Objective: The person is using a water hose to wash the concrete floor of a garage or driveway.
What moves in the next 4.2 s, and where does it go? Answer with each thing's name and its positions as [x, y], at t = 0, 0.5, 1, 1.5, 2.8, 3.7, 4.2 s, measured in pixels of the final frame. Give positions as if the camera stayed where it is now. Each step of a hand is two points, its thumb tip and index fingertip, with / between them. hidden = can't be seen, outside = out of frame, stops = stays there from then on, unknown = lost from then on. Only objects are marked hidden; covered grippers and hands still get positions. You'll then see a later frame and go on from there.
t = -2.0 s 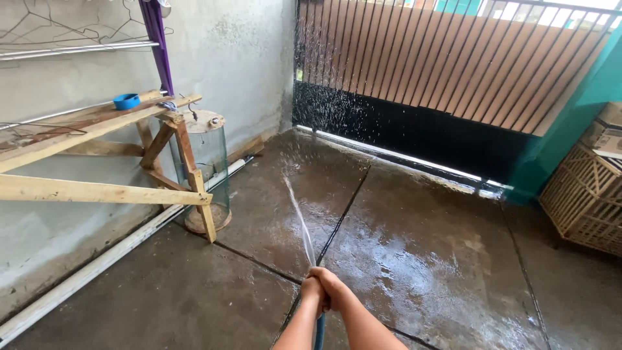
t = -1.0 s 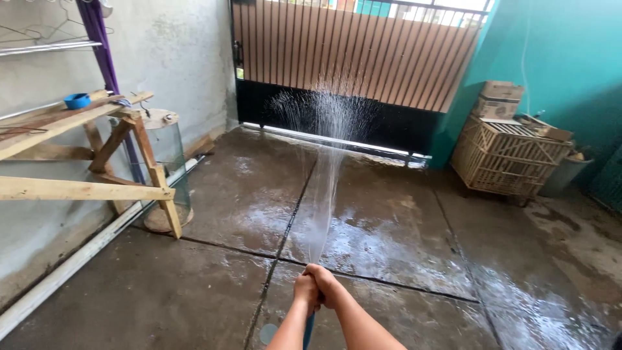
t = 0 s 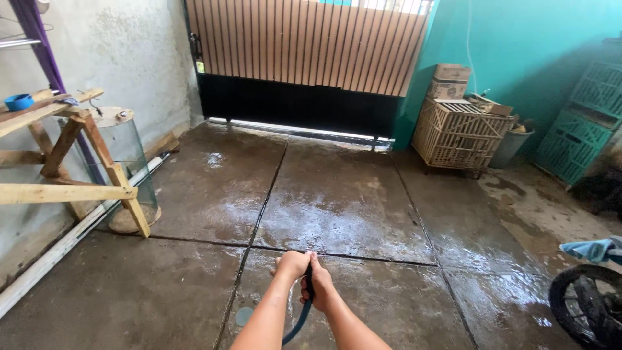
blue water hose: [306, 307] [247, 316] [237, 327] [252, 319] [279, 236] [281, 232] [282, 225]
left hand: [310, 251]/[301, 261] [261, 228]/[277, 231] [260, 234]/[262, 236] [253, 248]/[262, 239] [288, 231]/[283, 244] [286, 227]/[276, 241] [281, 223]/[276, 240]
right hand: [315, 251]/[306, 275] [257, 247]/[250, 269] [238, 255]/[235, 271] [234, 255]/[238, 273] [282, 211]/[287, 204] [286, 217]/[292, 220] [290, 205]/[287, 214]

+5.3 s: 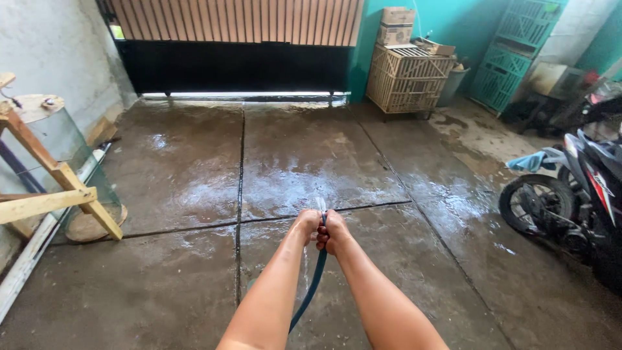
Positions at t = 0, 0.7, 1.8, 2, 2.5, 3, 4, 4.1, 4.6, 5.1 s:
blue water hose: [319, 270] [340, 263] [357, 252] [343, 253] [289, 265] [283, 268] [295, 269] [294, 269] [281, 277] [276, 279]
left hand: [322, 213]/[325, 219] [347, 219]/[348, 223] [366, 202]/[363, 214] [351, 202]/[344, 208] [296, 213]/[282, 212] [290, 211]/[279, 209] [300, 214]/[286, 212] [299, 215]/[286, 213] [276, 218]/[263, 220] [267, 221]/[262, 216]
right hand: [325, 212]/[324, 222] [343, 211]/[342, 217] [354, 203]/[350, 215] [341, 205]/[337, 214] [295, 216]/[290, 224] [292, 214]/[288, 221] [299, 216]/[294, 224] [299, 218]/[293, 225] [273, 220]/[269, 228] [267, 222]/[261, 232]

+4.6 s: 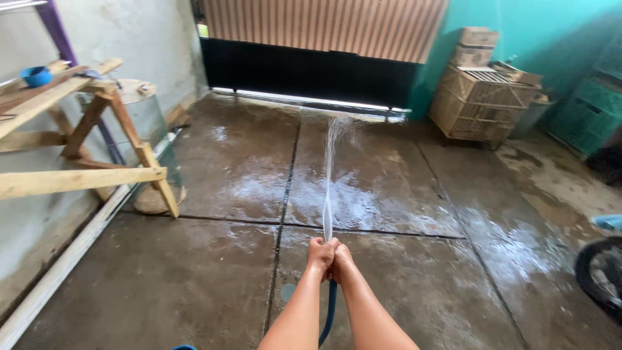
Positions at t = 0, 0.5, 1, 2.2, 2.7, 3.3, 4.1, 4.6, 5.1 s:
blue water hose: [331, 303] [327, 305] [349, 311] [341, 310] [367, 303] [359, 297] [302, 296] [336, 299] [380, 317]
left hand: [336, 240]/[320, 238] [328, 242]/[321, 234] [360, 252]/[350, 240] [356, 253]/[346, 239] [380, 234]/[374, 232] [358, 231]/[363, 228] [301, 230]/[302, 226] [345, 239]/[344, 228] [398, 261]/[395, 250]
right hand: [331, 240]/[325, 248] [325, 241]/[317, 250] [356, 251]/[351, 264] [351, 253]/[346, 263] [375, 242]/[374, 255] [362, 235]/[363, 246] [301, 230]/[301, 242] [345, 240]/[344, 249] [392, 261]/[393, 269]

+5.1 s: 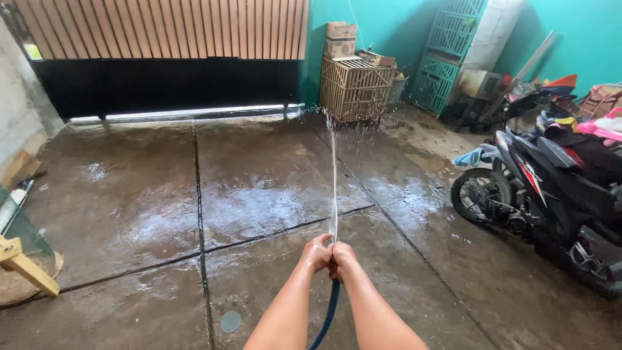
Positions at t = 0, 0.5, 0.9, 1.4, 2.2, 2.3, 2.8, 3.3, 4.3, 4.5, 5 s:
blue water hose: [333, 301] [310, 302] [272, 313] [252, 321] [291, 322] [296, 322] [296, 339] outside outside outside outside
left hand: [335, 245]/[330, 235] [304, 243]/[300, 232] [253, 251]/[247, 243] [218, 262]/[212, 253] [254, 262]/[247, 253] [256, 264]/[248, 254] [248, 286]/[237, 276] [229, 310]/[215, 297] [235, 327]/[219, 312] [258, 326]/[241, 312] [302, 327]/[280, 320]
right hand: [330, 247]/[332, 253] [303, 239]/[304, 251] [252, 250]/[255, 262] [218, 257]/[218, 272] [253, 254]/[259, 272] [255, 256]/[261, 274] [248, 282]/[251, 297] [227, 310]/[236, 324] [233, 330]/[244, 342] [257, 325]/[270, 341] [304, 325]/[313, 344]

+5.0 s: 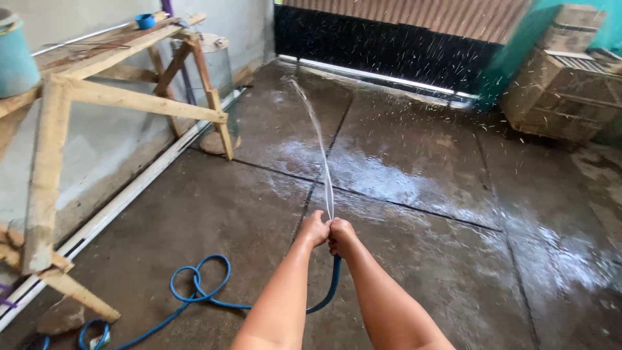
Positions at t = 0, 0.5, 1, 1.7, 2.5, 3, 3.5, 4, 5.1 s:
blue water hose: [335, 277] [318, 284] [309, 299] [348, 318] [343, 323] [333, 349] outside outside [346, 268]
left hand: [331, 221]/[321, 210] [325, 225]/[324, 211] [326, 241]/[328, 230] [366, 259]/[361, 241] [362, 249]/[360, 250] [359, 277]/[358, 275] [373, 300]/[370, 297] [395, 314]/[396, 314] [384, 228]/[386, 234]
right hand: [333, 219]/[332, 231] [324, 224]/[323, 234] [327, 238]/[322, 249] [379, 265]/[373, 270] [369, 269]/[362, 275] [366, 299]/[361, 303] [391, 327]/[385, 330] [411, 319]/[401, 323] [395, 234]/[382, 237]

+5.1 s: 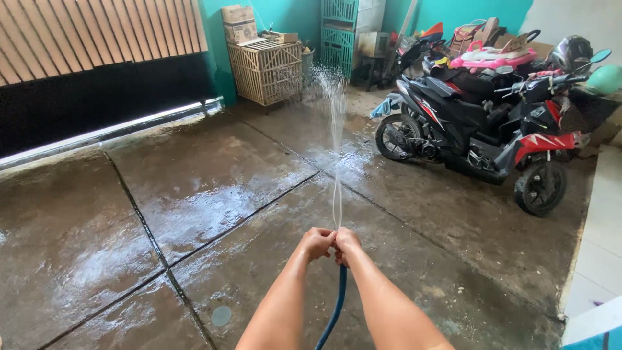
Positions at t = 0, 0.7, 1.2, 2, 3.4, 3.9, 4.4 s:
blue water hose: [341, 292] [345, 302] [364, 293] [386, 294] outside outside outside
left hand: [336, 232]/[338, 236] [341, 243]/[343, 249] [364, 236]/[364, 238] [385, 238]/[387, 239] [348, 343]/[353, 334] outside/[397, 344] [386, 347]/[387, 341]
right hand: [340, 229]/[337, 240] [343, 241]/[340, 251] [363, 236]/[361, 242] [387, 229]/[379, 242] [355, 326]/[346, 336] [398, 335]/[389, 347] [385, 332]/[383, 344]

